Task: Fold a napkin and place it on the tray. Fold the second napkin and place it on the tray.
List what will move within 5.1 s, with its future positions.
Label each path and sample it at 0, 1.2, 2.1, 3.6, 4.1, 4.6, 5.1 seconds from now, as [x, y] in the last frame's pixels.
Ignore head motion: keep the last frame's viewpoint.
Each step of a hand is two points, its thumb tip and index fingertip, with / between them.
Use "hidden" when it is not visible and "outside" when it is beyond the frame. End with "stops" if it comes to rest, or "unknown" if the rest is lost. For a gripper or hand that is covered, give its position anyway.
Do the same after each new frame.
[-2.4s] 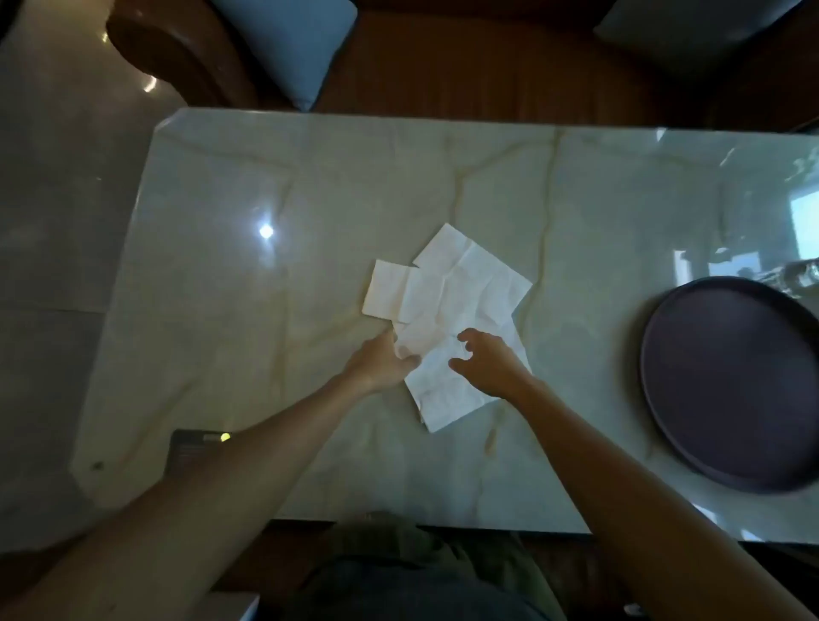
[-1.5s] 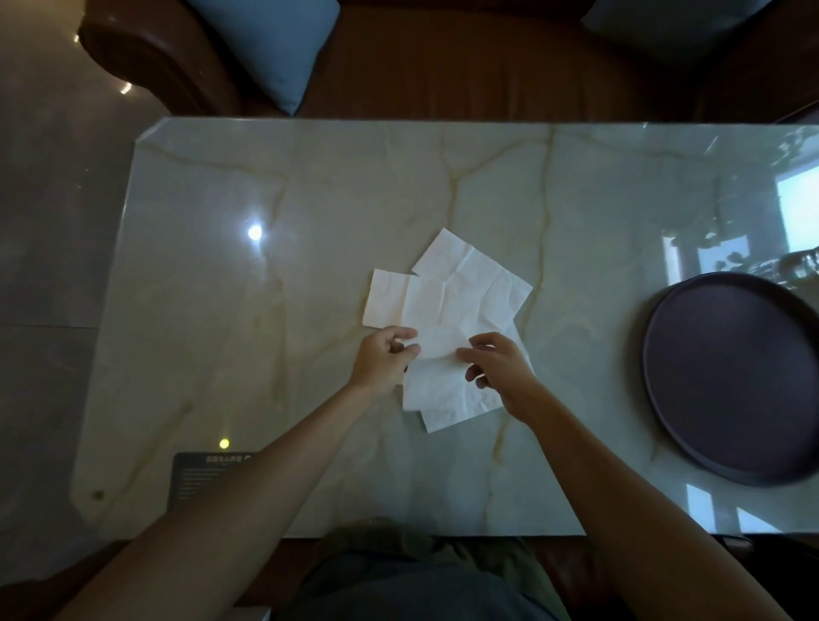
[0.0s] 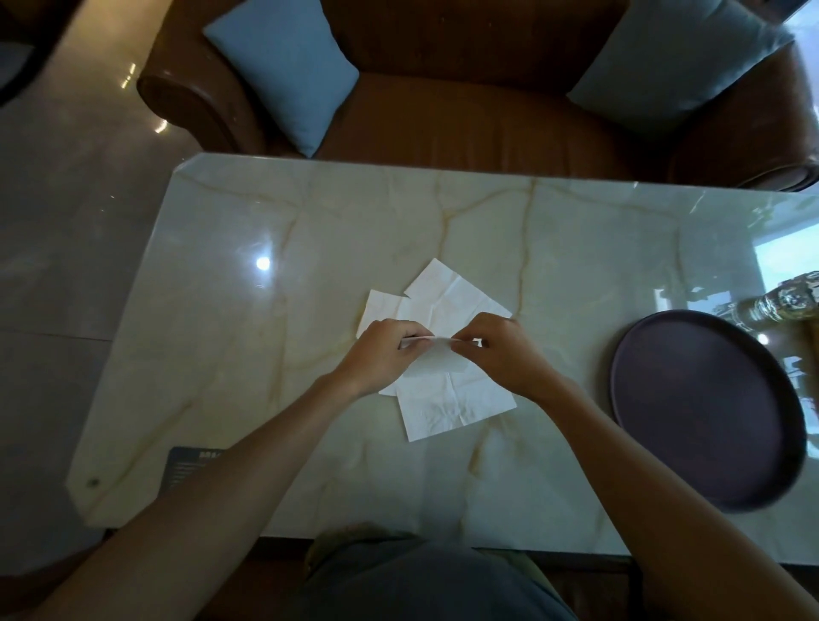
white paper napkin: [435, 343] [442, 343] [455, 361] [690, 404] [683, 407] [694, 409] [694, 409]
left hand: [429, 337]/[433, 342] [412, 315]/[439, 326] [451, 336]/[447, 343] [675, 385]/[673, 383] [671, 383]/[663, 380] [611, 350]/[605, 347] [435, 336]/[417, 323]
right hand: [455, 341]/[452, 343] [466, 342]/[466, 350] [470, 338]/[468, 346] [726, 414]/[719, 415] [725, 416]/[727, 427] [660, 370]/[665, 370] [477, 354]/[490, 344]

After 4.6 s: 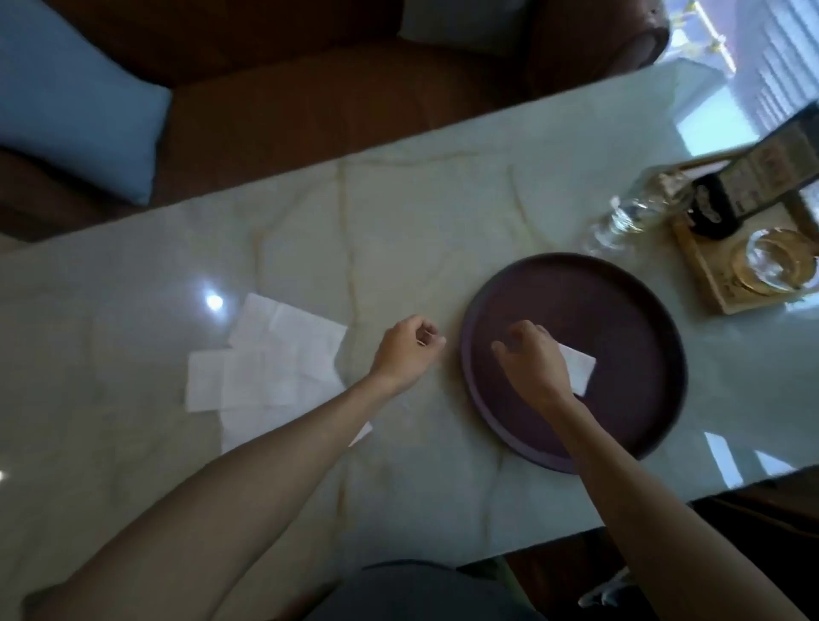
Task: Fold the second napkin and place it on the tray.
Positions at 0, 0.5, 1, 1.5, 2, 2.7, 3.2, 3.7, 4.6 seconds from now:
white paper napkin: [243, 380] [243, 380] [251, 374] [247, 374] [223, 371] [200, 372] [227, 392] [240, 387] [182, 378]
left hand: [441, 341]/[436, 339] [247, 392]/[233, 380] [202, 397]/[180, 388] [202, 384]/[193, 379] [196, 387]/[203, 384] [147, 379]/[177, 389] [158, 396]/[167, 381] [147, 381]/[190, 356] [135, 370]/[132, 390]
right hand: [497, 345]/[508, 341] [299, 396]/[323, 373] [269, 390]/[303, 378] [267, 381]/[273, 385] [209, 369]/[209, 368] [193, 381]/[175, 377] [241, 376]/[209, 380] [217, 364]/[217, 365] [236, 329]/[239, 345]

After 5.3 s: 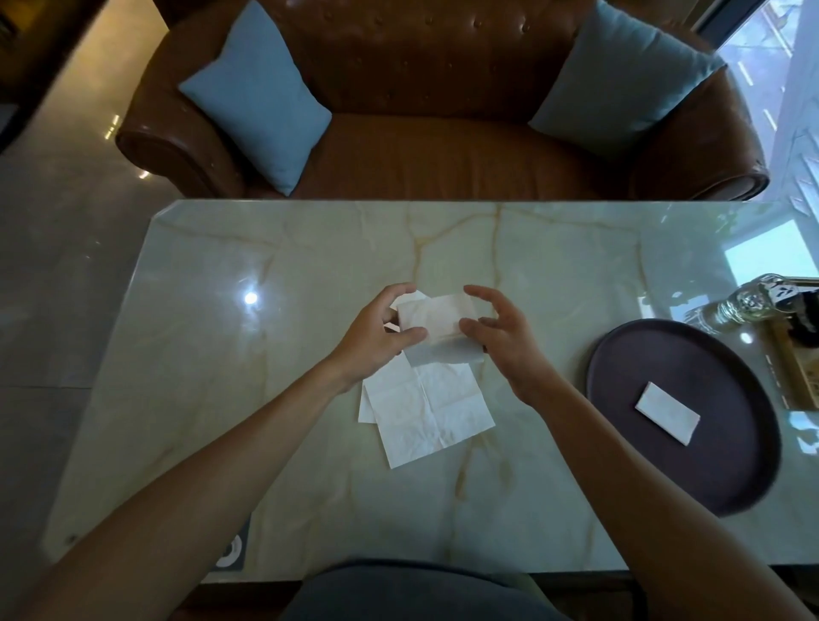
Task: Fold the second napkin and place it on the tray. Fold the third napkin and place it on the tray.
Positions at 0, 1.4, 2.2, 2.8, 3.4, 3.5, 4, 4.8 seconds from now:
white paper napkin: [442, 327] [445, 360] [594, 376] [688, 410] [677, 415] [675, 413] [673, 413] [668, 409]
left hand: [426, 331]/[417, 289] [435, 336]/[437, 345] [580, 367]/[568, 362] [662, 396]/[660, 395] [651, 396]/[649, 394] [649, 395]/[646, 392] [646, 393]/[641, 391] [608, 375]/[599, 368]
right hand: [463, 324]/[464, 294] [461, 335]/[461, 346] [617, 383]/[605, 382] [707, 426]/[701, 430] [697, 433]/[693, 431] [699, 431]/[695, 429] [699, 433]/[701, 434] [680, 378]/[683, 380]

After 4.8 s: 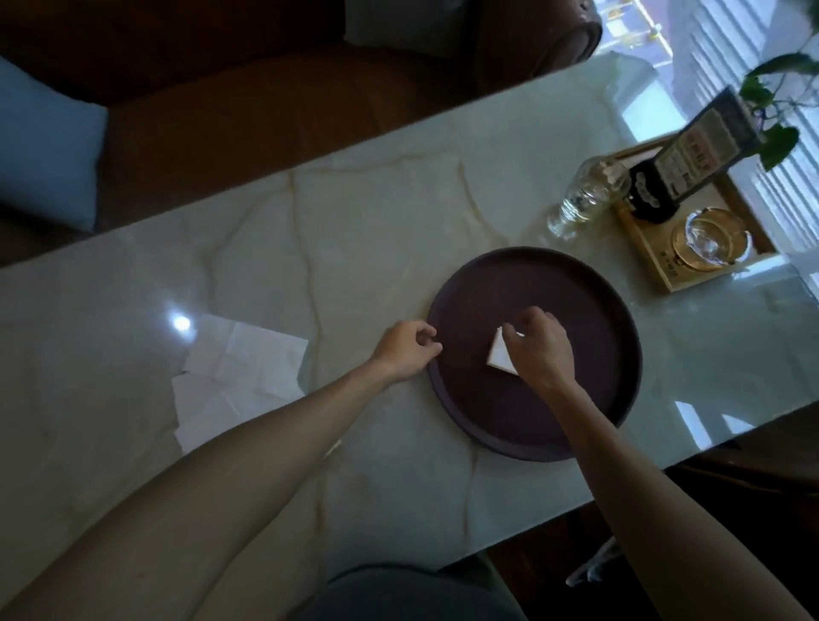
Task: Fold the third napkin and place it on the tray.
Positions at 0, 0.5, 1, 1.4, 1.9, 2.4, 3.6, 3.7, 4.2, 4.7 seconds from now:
white paper napkin: [246, 356] [246, 356] [246, 356] [242, 350] [194, 353] [168, 383] [151, 458] [145, 471] [129, 420] [161, 427]
left hand: [437, 347]/[433, 338] [229, 348]/[215, 338] [196, 365]/[169, 350] [219, 361]/[199, 350] [187, 355]/[176, 348] [138, 372]/[128, 332] [128, 426]/[150, 423] [121, 430]/[135, 432] [82, 402]/[73, 413] [139, 445]/[151, 417]
right hand: [508, 326]/[517, 324] [293, 344]/[315, 298] [263, 366]/[280, 323] [273, 363]/[292, 332] [229, 357]/[257, 311] [182, 364]/[203, 326] [153, 418]/[158, 421] [170, 411]/[170, 418] [168, 435]/[195, 422] [197, 408]/[195, 409]

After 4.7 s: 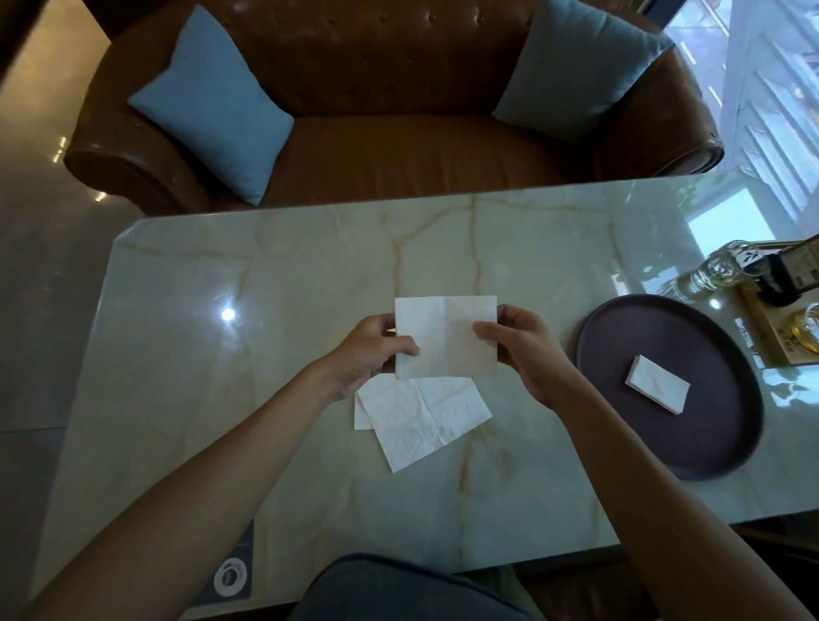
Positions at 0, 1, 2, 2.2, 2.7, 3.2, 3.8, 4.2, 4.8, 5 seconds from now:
white paper napkin: [445, 337] [449, 334] [514, 353] [532, 356] [615, 360] [674, 378] [653, 384] [655, 385] stops
left hand: [419, 348]/[426, 331] [440, 321]/[454, 324] [510, 329]/[504, 333] [534, 329]/[533, 334] [615, 336]/[615, 341] [649, 361]/[649, 359] [636, 364]/[637, 363] [635, 363]/[633, 362] [580, 337]/[561, 327] [522, 321]/[500, 310]
right hand: [476, 329]/[478, 329] [469, 335]/[467, 344] [526, 335]/[527, 346] [544, 338]/[542, 346] [655, 357]/[635, 354] [698, 384]/[689, 381] [683, 391]/[681, 393] [684, 394]/[691, 400] [616, 342]/[630, 330] [551, 336]/[567, 312]

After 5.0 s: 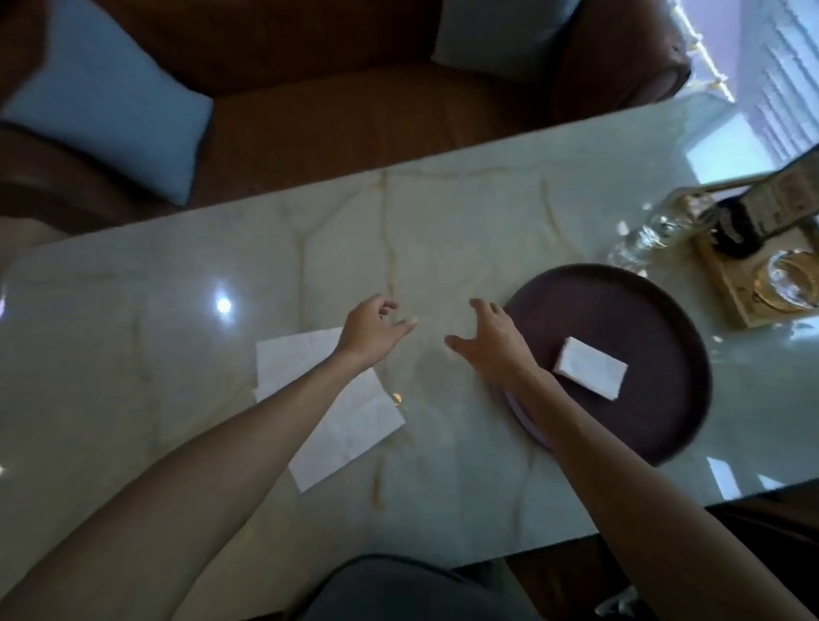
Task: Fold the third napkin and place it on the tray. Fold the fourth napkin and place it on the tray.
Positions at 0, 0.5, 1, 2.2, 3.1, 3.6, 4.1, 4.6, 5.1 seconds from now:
white paper napkin: [340, 420] [340, 420] [301, 423] [300, 393] [277, 416] [241, 401] [247, 407] [257, 433] [253, 440]
left hand: [415, 321]/[396, 309] [286, 390]/[262, 384] [278, 411]/[266, 415] [290, 369]/[302, 364] [245, 392]/[265, 388] [203, 371]/[194, 384] [201, 367]/[211, 346] [251, 407]/[263, 404] [255, 398]/[258, 413]
right hand: [447, 337]/[473, 303] [357, 392]/[387, 361] [365, 410]/[374, 402] [376, 374]/[373, 374] [355, 371]/[339, 363] [351, 336]/[329, 324] [342, 346]/[342, 327] [329, 358]/[319, 343] [300, 386]/[305, 390]

